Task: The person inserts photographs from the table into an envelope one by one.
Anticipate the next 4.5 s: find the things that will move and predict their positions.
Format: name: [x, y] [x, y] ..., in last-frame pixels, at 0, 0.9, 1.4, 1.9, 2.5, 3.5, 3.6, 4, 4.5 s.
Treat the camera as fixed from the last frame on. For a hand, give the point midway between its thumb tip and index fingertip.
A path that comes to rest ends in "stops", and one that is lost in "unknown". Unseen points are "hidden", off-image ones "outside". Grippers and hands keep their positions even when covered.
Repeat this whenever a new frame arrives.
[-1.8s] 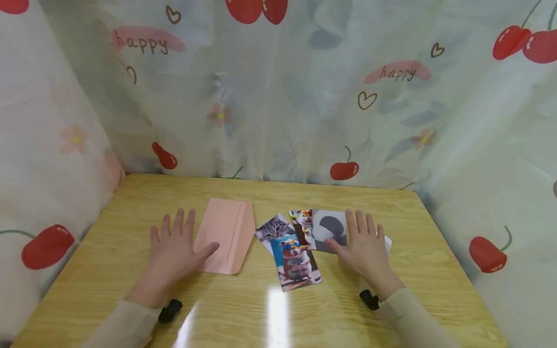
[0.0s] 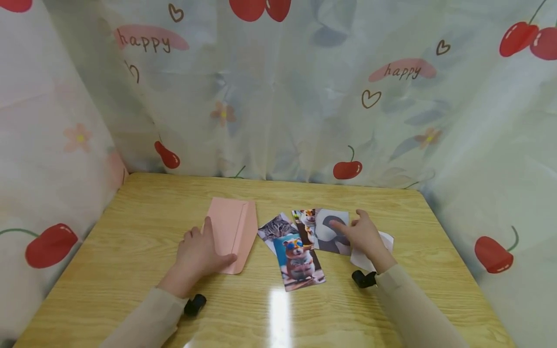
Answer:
pink envelope: [229, 235] [226, 234] [227, 234] [226, 229] [236, 222] [240, 221] [240, 220] [244, 220] [245, 219]
photo of grey and white caps: [332, 231] [332, 230] [332, 231] [331, 230] [330, 230] [332, 229] [333, 227] [333, 219] [327, 205]
right hand: [343, 214] [340, 219] [340, 220] [340, 220] [340, 220] [343, 225] [344, 224] [345, 218] [338, 208]

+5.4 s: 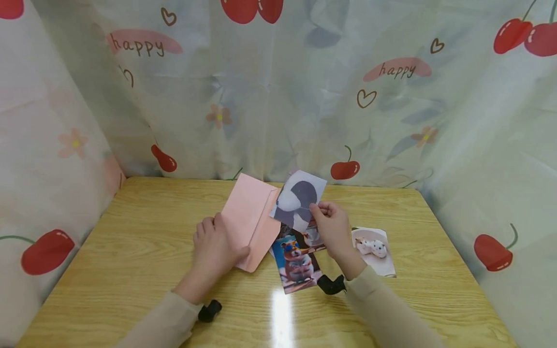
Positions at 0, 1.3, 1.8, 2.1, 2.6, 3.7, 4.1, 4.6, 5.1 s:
photo of grey and white caps: [298, 201] [274, 218] [272, 217] [271, 218] [267, 222] [259, 220] stops
right hand: [311, 205] [285, 216] [282, 213] [280, 215] [271, 218] [283, 210] [309, 206] [337, 210] [357, 218]

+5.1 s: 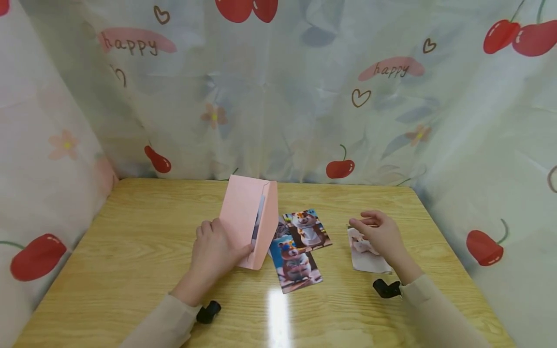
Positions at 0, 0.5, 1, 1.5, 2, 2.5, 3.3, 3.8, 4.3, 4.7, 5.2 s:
photo of pale pink bow headband: [367, 251] [367, 251] [367, 251] [368, 248] [368, 248] [370, 249] [366, 245] [355, 233] [346, 215] [337, 210] [319, 203]
right hand: [353, 216] [368, 223] [372, 230] [373, 234] [373, 235] [373, 235] [370, 232] [360, 221] [354, 206] [345, 202] [327, 196]

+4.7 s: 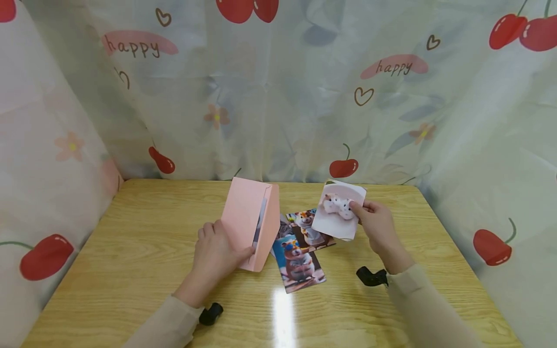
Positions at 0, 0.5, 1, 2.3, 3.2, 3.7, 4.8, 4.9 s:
photo of pale pink bow headband: [339, 210] [319, 202] [298, 201] [280, 218] [272, 221] [271, 221] [266, 225] [266, 225]
right hand: [348, 202] [330, 195] [309, 195] [290, 208] [284, 209] [282, 210] [269, 215] [268, 216]

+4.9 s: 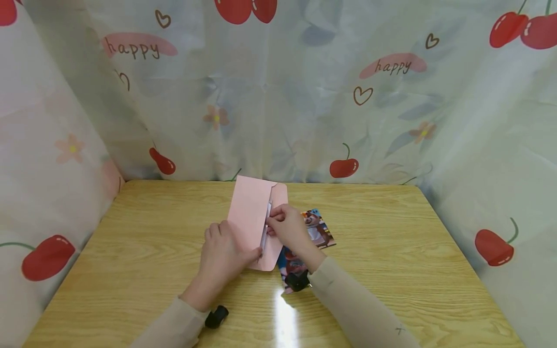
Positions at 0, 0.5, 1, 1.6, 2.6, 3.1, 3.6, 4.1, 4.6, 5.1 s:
photo of hamster in white shirt: [317, 230] [317, 230] [317, 230] [317, 230] [313, 230] [314, 226] [312, 223] [309, 212] [305, 207] [309, 200]
right hand: [268, 216] [274, 211] [298, 206] [315, 213] [318, 222] [317, 224] [324, 220] [326, 213] [326, 207] [330, 200]

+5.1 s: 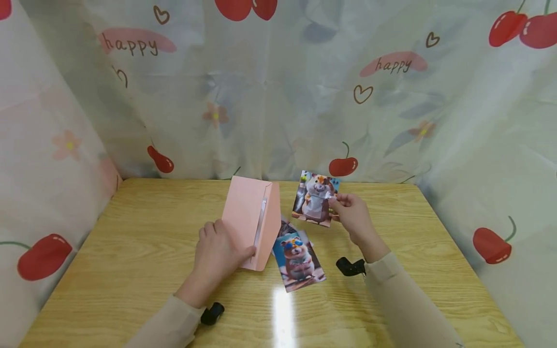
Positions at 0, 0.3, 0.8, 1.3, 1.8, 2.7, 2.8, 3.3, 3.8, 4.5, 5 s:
photo of hamster in white shirt: [315, 198] [317, 196] [311, 188] [297, 190] [294, 192] [287, 198] [286, 202] [279, 214] [275, 219] stops
right hand: [330, 199] [331, 197] [325, 192] [312, 195] [306, 200] [298, 206] [296, 208] [289, 216] [286, 217] [284, 211] [278, 214]

